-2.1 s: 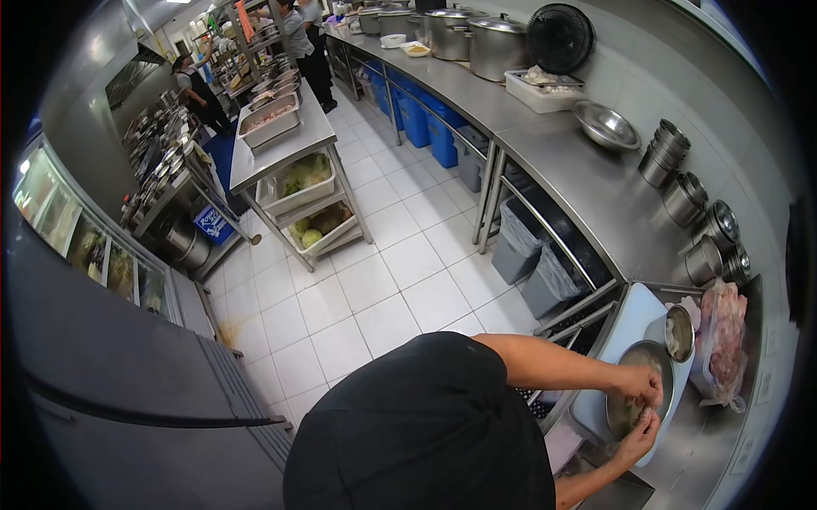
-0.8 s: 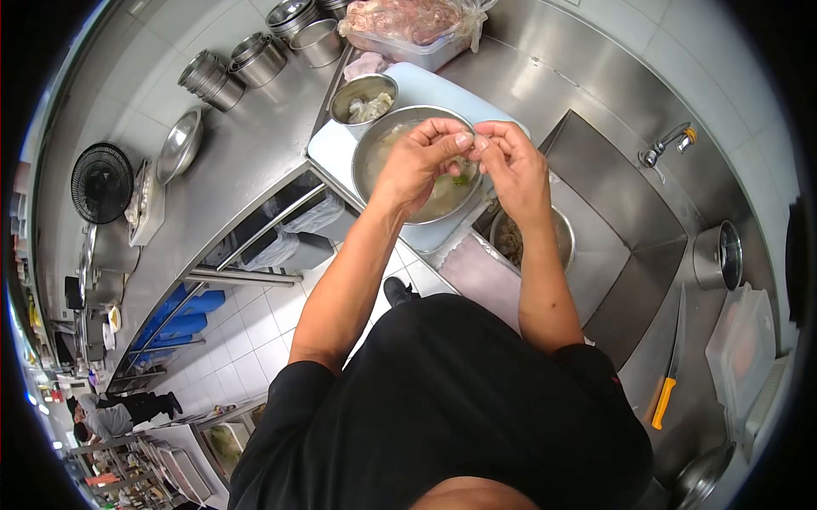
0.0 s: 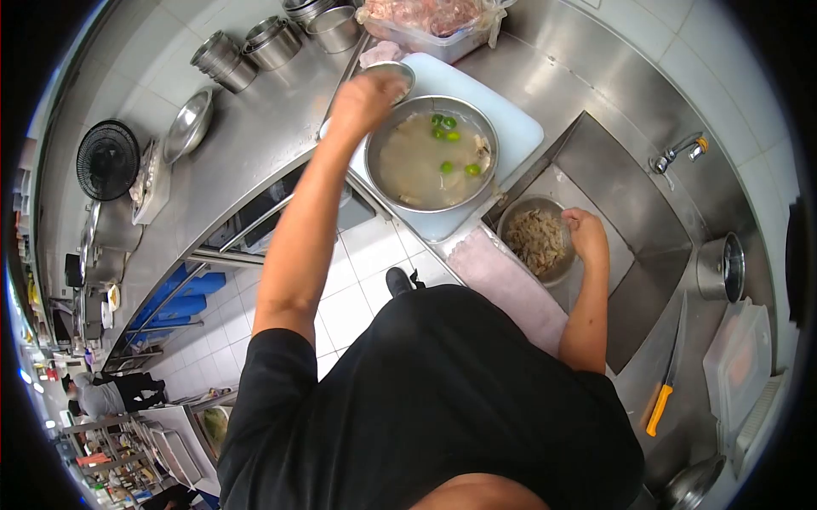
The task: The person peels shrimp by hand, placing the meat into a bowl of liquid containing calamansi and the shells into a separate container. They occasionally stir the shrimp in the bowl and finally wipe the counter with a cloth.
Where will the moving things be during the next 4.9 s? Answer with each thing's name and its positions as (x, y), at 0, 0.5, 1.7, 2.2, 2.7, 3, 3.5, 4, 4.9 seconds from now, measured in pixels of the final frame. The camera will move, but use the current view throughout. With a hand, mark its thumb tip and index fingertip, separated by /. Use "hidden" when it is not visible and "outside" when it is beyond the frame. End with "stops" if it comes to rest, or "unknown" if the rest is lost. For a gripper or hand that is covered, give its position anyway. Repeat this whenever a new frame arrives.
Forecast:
small grey raw shrimp: hidden hidden (430, 136) (426, 139) (436, 147) (418, 139) (438, 159) (427, 159) (436, 150)
left hand: (405, 84)/(398, 80) (432, 177)/(429, 161) (428, 139)/(435, 139) (425, 152)/(417, 126) (430, 134)/(434, 138) (426, 139)/(428, 138) (434, 159)/(435, 151) (427, 161)/(424, 157) (430, 152)/(430, 124)
right hand: (568, 215)/(570, 215) (537, 174)/(536, 163) (435, 142)/(442, 132) (437, 149)/(434, 125) (445, 155)/(443, 144) (476, 167)/(473, 157) (512, 175)/(512, 156) (441, 159)/(436, 155) (442, 149)/(443, 143)

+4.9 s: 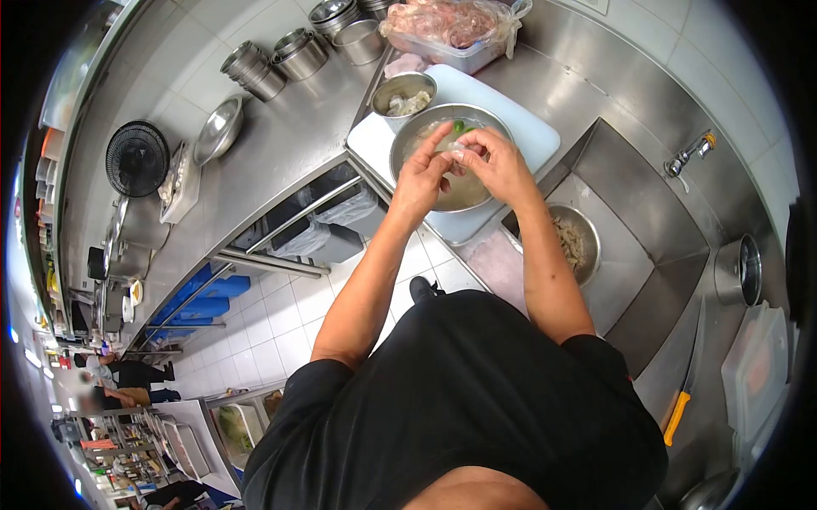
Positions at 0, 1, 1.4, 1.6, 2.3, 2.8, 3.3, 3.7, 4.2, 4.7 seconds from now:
small grey raw shrimp: (456, 152) (448, 151) (432, 120) (415, 101) hidden hidden hidden hidden hidden hidden
left hand: (450, 153)/(450, 129) (440, 143)/(452, 147) (427, 119)/(433, 119) (414, 98)/(409, 93) (454, 159)/(449, 129) (438, 164)/(436, 163) (453, 172)/(452, 166) (469, 171)/(462, 168) (450, 173)/(450, 171) (439, 154)/(433, 130)
right hand: (461, 151)/(462, 145) (457, 167)/(466, 168) (529, 178)/(525, 177) (563, 207)/(561, 198) (476, 164)/(466, 131) (446, 162)/(445, 158) (548, 171)/(553, 162) (491, 162)/(484, 147) (457, 159)/(452, 153) (460, 143)/(452, 137)

